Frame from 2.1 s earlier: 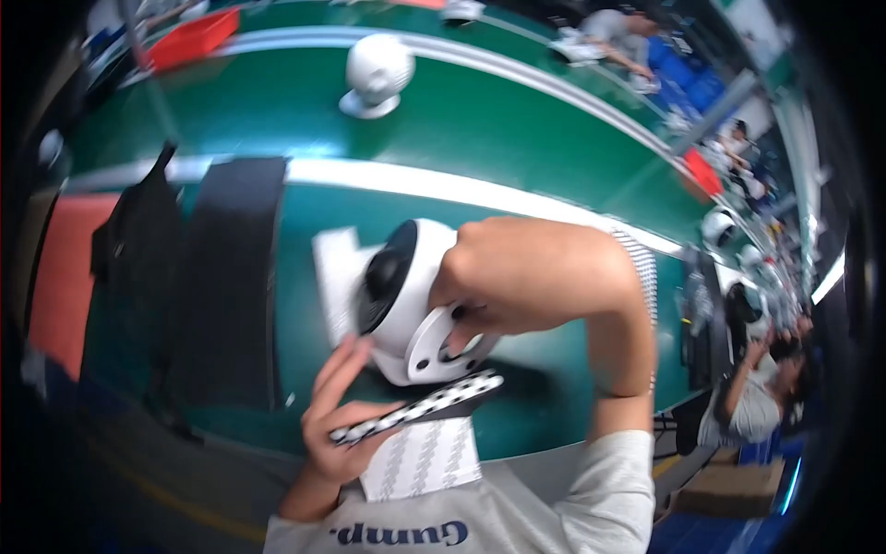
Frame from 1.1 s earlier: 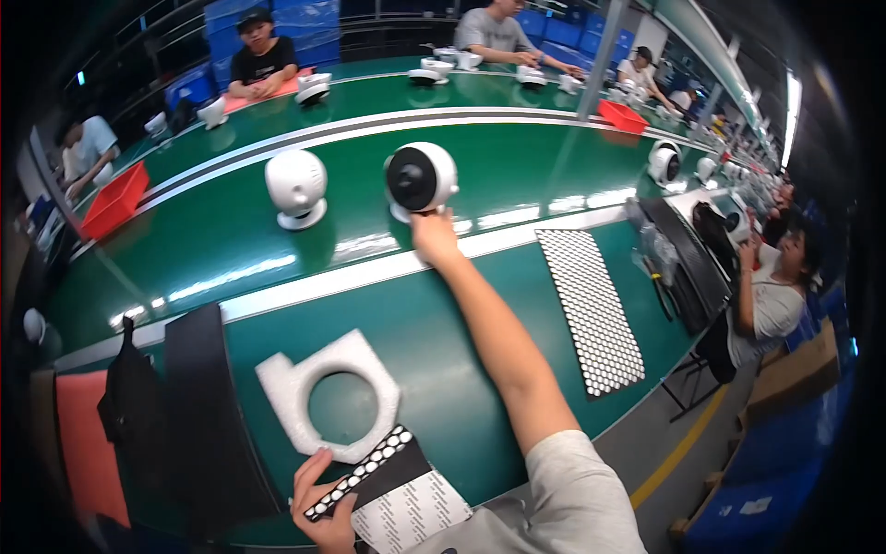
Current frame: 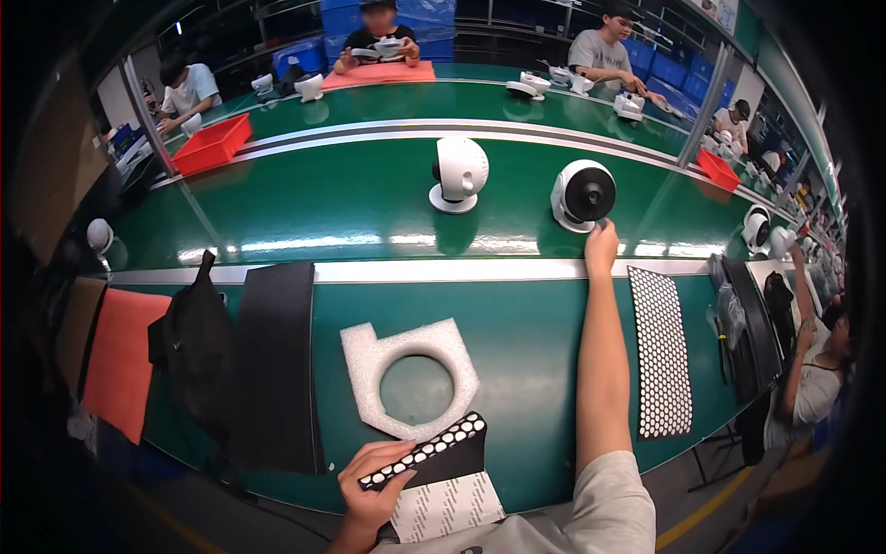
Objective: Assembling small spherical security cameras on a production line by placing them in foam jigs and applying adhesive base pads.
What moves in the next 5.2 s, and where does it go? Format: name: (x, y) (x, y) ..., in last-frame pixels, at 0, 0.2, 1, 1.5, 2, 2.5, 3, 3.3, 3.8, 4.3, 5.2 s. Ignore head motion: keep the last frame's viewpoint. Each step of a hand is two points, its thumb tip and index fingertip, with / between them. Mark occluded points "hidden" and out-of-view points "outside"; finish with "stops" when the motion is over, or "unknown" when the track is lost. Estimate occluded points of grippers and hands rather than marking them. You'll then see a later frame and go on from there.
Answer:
white spherical camera: (583, 195) (605, 218) stops
white spherical camera: (460, 172) (460, 172) (495, 178) (366, 389) (395, 384) (395, 384) (395, 384) (388, 385) (386, 384) (400, 378) (394, 377)
black adhesive pad sheet: (435, 461) (422, 460) (431, 457) (427, 459) (393, 463) (386, 468) (383, 464) (395, 460) (400, 456) (401, 452) (400, 447)
small round black pad: hidden hidden hidden hidden hidden hidden hidden hidden (348, 326) (411, 332) (404, 326)
left hand: (414, 472)/(404, 455) (401, 469)/(391, 453) (415, 469)/(400, 455) (407, 467)/(392, 454) (364, 472)/(333, 437) (379, 471)/(358, 462) (369, 461)/(355, 455) (381, 464)/(370, 457) (396, 465)/(385, 453) (392, 462)/(382, 448) (392, 456)/(380, 439)
right hand: (599, 225)/(606, 218) (603, 218)/(605, 220) (476, 213)/(476, 211) (420, 324)/(418, 323) (447, 448)/(419, 352) (424, 450)/(424, 435) (456, 441)/(433, 430) (413, 363)/(397, 337) (397, 365)/(356, 331) (424, 325)/(422, 321) (396, 366)/(358, 355)

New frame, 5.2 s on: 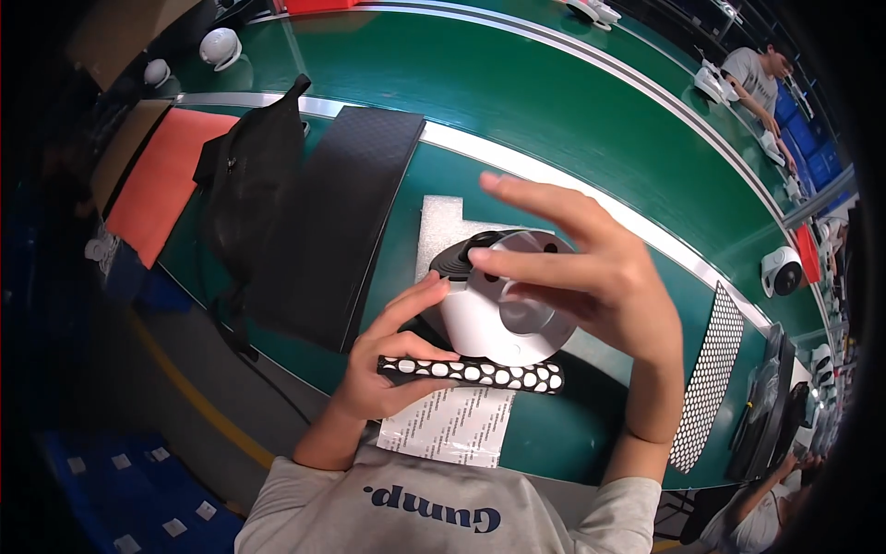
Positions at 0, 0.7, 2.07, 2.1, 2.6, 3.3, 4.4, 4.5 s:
white spherical camera: (504, 295) (495, 297) (490, 291) (490, 291) (490, 291) (479, 288) (485, 282) (485, 278)
black adhesive pad sheet: (468, 377) (468, 381) (447, 404) (446, 404) (450, 397) (472, 430) (483, 418) (482, 415)
small round black pad: hidden hidden hidden hidden hidden (510, 346) (488, 345) (488, 345)
left hand: (452, 381)/(451, 360) (452, 388)/(453, 363) (437, 395)/(407, 392) (439, 395)/(408, 391) (457, 393)/(429, 387) (427, 457)/(465, 418) (451, 433)/(462, 400) (447, 427)/(460, 395)
right hand: (523, 288)/(491, 258) (513, 273)/(512, 270) (494, 407)/(498, 377) (494, 402)/(498, 372) (513, 399)/(498, 368) (532, 350)/(539, 317) (558, 334)/(577, 334) (549, 332)/(587, 326)

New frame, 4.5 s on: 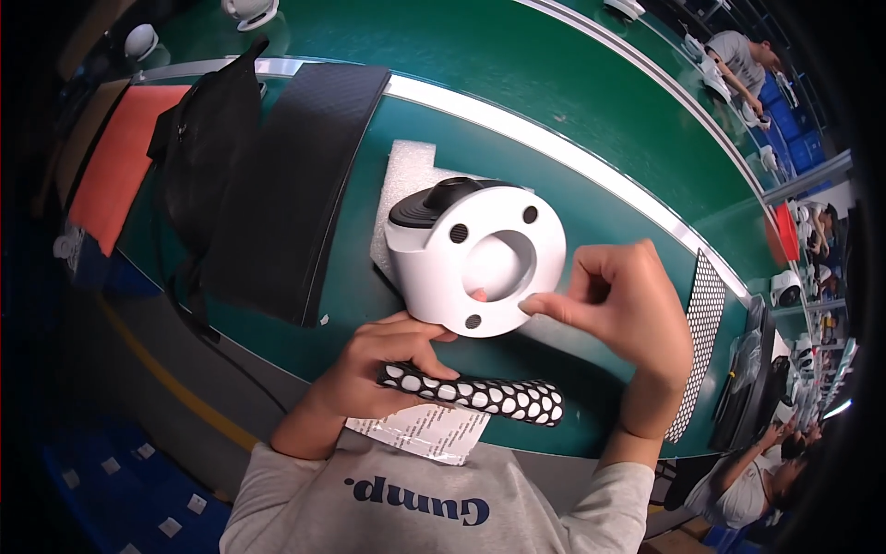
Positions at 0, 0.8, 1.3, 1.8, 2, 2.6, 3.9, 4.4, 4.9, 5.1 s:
white spherical camera: (475, 256) (793, 146) (671, 103) (707, 126) stops
black adhesive pad sheet: (471, 395) (436, 379) (436, 355) (436, 343) (453, 352) (472, 350) (453, 336) (458, 335) stops
left hand: (434, 408)/(447, 374) (422, 367)/(400, 356) (415, 361)/(402, 340) (411, 353)/(397, 332) (433, 364)/(416, 343) (447, 356)/(436, 330) (431, 343)/(417, 328) (437, 342)/(424, 327) stops
right hand: (540, 307)/(580, 299) (563, 140)/(561, 127) (564, 129)/(573, 111) (575, 119)/(576, 133) (574, 124)/(576, 138) (447, 178)/(456, 175) (438, 159)/(451, 160) unknown

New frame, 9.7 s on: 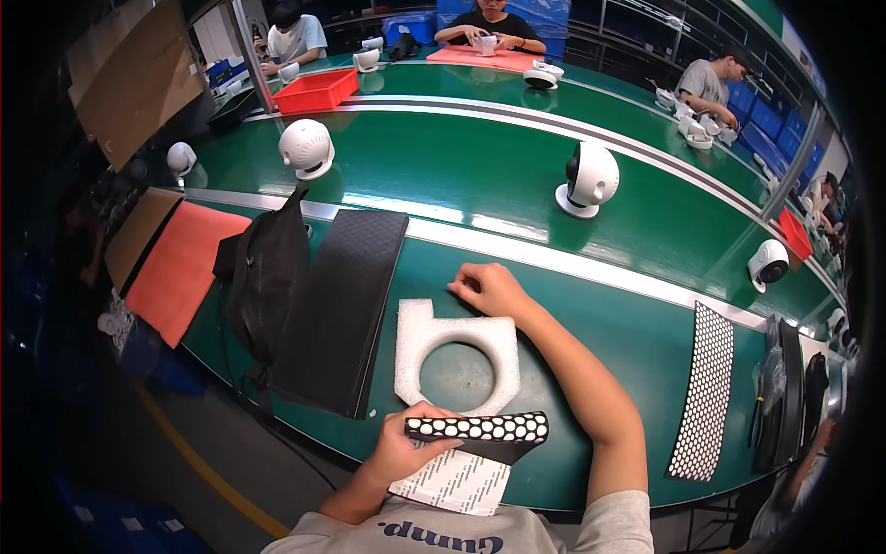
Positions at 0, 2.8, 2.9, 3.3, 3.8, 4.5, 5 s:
white spherical camera: (306, 148) (306, 148) (306, 148) (306, 148) (417, 147) (426, 212) (475, 340)
black adhesive pad sheet: (478, 434) (477, 435) (476, 435) (470, 435) (409, 421) (429, 415) (454, 444)
left hand: (458, 442)/(447, 425) (457, 442)/(444, 426) (456, 443)/(443, 427) (450, 447)/(435, 429) (392, 429)/(374, 414) (415, 428)/(398, 420) (432, 441)/(418, 430)
right hand: (454, 289)/(465, 288) (453, 289)/(464, 288) (452, 289)/(463, 288) (449, 275)/(453, 277) (408, 212)/(417, 193) (533, 204)/(508, 216) (542, 351)/(524, 337)

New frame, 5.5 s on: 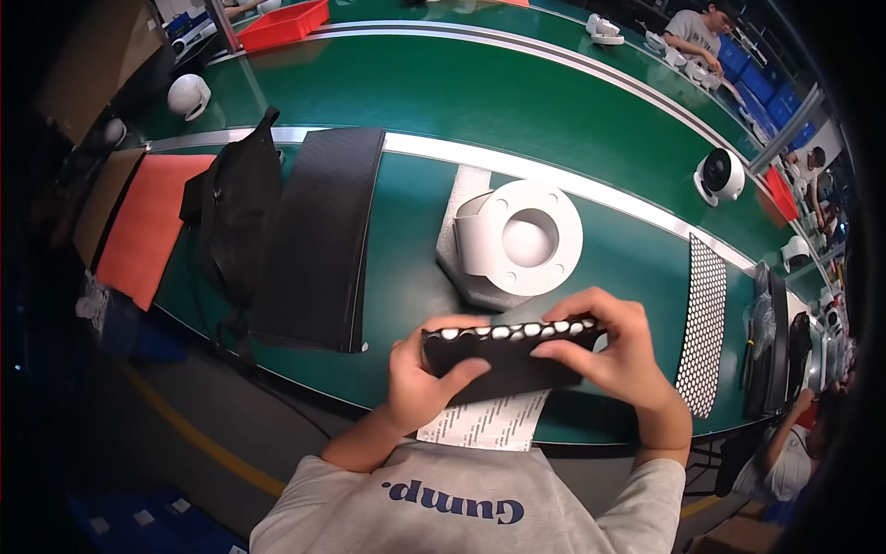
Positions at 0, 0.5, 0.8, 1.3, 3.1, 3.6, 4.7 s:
white spherical camera: (516, 240) (516, 240) (516, 240) (501, 234) stops
black adhesive pad sheet: (508, 355) (490, 365) (491, 350) (508, 338) (503, 336) (499, 332) (476, 339)
small round black pad: hidden hidden hidden hidden (543, 144) (537, 193) (540, 191)
left hand: (485, 352)/(474, 335) (488, 356)/(478, 344) (479, 361)/(474, 342) (483, 350)/(471, 338) (480, 351)/(468, 333) (472, 346)/(459, 332) (436, 322)/(429, 313)
right hand: (545, 356)/(555, 320) (507, 359)/(483, 328) (501, 361)/(480, 340) (516, 207)/(516, 173) (536, 182)/(559, 157) (554, 200)/(555, 190) (516, 344)/(527, 275)

